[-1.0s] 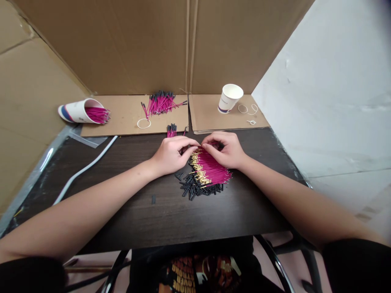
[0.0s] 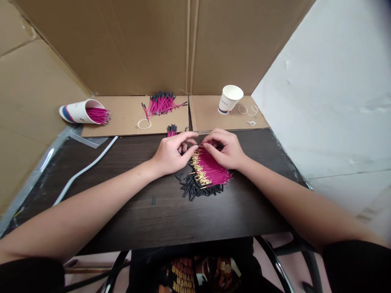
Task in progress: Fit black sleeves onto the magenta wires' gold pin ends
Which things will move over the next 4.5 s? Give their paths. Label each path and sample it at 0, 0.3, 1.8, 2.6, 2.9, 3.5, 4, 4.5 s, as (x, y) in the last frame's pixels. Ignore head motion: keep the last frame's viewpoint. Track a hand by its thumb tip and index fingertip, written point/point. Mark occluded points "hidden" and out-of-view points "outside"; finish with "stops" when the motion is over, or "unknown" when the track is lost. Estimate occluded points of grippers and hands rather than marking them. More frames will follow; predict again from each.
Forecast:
magenta wire with gold pin: (201, 146) (203, 139) (183, 137) (178, 137) hidden hidden hidden hidden
magenta wire with gold pin: hidden hidden hidden hidden (200, 147) (202, 145) (206, 137) (206, 138)
small black sleeve: (199, 146) (200, 137) (184, 129) (177, 128) hidden hidden hidden hidden
left hand: (196, 148)/(198, 138) (196, 146)/(194, 142) (184, 148)/(177, 154) (179, 143)/(174, 148) (187, 150)/(184, 152) (192, 180)/(185, 174) (187, 175)/(187, 175) (197, 159)/(195, 159)
right hand: (205, 145)/(203, 147) (205, 140)/(203, 140) (207, 140)/(206, 140) (205, 146)/(204, 145) (203, 147)/(203, 149) (207, 143)/(207, 147) (208, 139)/(204, 136) (208, 139)/(209, 142)

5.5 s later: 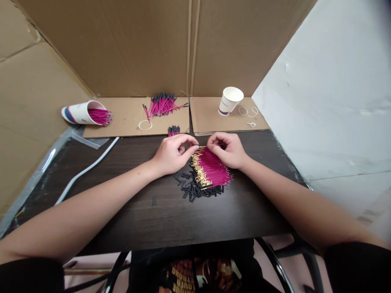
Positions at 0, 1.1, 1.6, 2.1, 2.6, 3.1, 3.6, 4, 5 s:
magenta wire with gold pin: (205, 146) (205, 145) (203, 146) (203, 147) (203, 148) (204, 146) (204, 144) (204, 143) (178, 137)
small black sleeve: (199, 146) (200, 146) (200, 147) (201, 147) (201, 148) (201, 146) (204, 140) (208, 135) (178, 130)
left hand: (197, 147)/(196, 146) (198, 148)/(197, 147) (198, 149)/(198, 148) (198, 149)/(199, 148) (198, 149)/(199, 149) (200, 152)/(198, 145) (199, 150)/(198, 149) (201, 154)/(199, 155) (179, 143)/(173, 147)

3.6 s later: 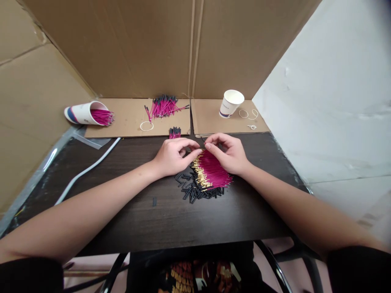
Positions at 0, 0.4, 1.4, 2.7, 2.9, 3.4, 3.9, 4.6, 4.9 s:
magenta wire with gold pin: (205, 146) (205, 144) (179, 138) hidden hidden hidden hidden hidden hidden
small black sleeve: (205, 142) (209, 137) (179, 131) hidden hidden hidden hidden hidden hidden
left hand: (200, 152)/(199, 150) (202, 155)/(200, 157) (180, 144)/(174, 148) (188, 169)/(189, 169) (187, 169)/(189, 169) (185, 170)/(187, 169) (190, 165)/(190, 166) (199, 161)/(202, 160) (199, 161)/(201, 162)
right hand: (205, 145)/(207, 147) (204, 147)/(206, 148) (212, 150)/(215, 150) (210, 141)/(213, 143) (210, 142)/(211, 143) stops

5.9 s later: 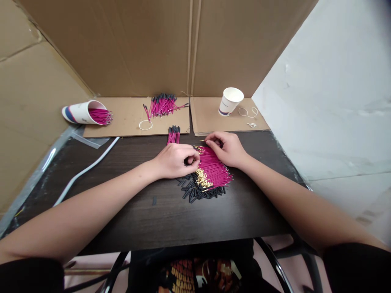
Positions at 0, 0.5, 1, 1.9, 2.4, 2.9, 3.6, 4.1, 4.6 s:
small black sleeve: (197, 159) (196, 145) (196, 143) (198, 145) stops
left hand: (197, 161)/(197, 163) (194, 147)/(194, 147) (194, 143)/(195, 141) (195, 146)/(196, 144) stops

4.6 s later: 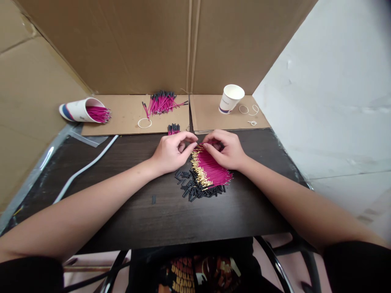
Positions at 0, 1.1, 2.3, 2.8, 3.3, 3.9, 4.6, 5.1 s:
magenta wire with gold pin: (202, 145) (202, 141) (204, 142) (204, 142) (204, 142) (201, 141) (192, 134) (179, 133)
small black sleeve: (198, 144) (197, 140) (211, 132) (211, 132) (210, 132) (208, 139) (199, 124) (180, 126)
left hand: (196, 145)/(196, 142) (195, 147)/(194, 137) (199, 150)/(197, 152) (199, 150)/(197, 152) (198, 150)/(197, 151) (197, 143)/(199, 146) (188, 138)/(185, 146) (178, 139)/(176, 142)
right hand: (205, 145)/(205, 147) (207, 141)/(205, 142) (208, 134)/(207, 134) (208, 134)/(207, 135) (208, 134)/(207, 135) (212, 144)/(207, 140) (207, 147)/(205, 148) (206, 146)/(207, 148)

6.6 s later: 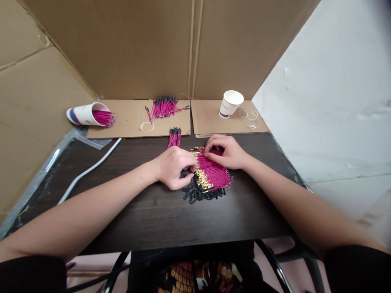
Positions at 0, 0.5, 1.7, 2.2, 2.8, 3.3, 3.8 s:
left hand: (190, 175)/(192, 175) (189, 175)/(191, 177) (195, 145)/(195, 143) (196, 146)/(197, 145) (196, 147)/(199, 146) stops
right hand: (205, 154)/(206, 156) (205, 153)/(207, 156) (210, 140)/(212, 144) (209, 142)/(211, 145) (209, 144)/(208, 147) stops

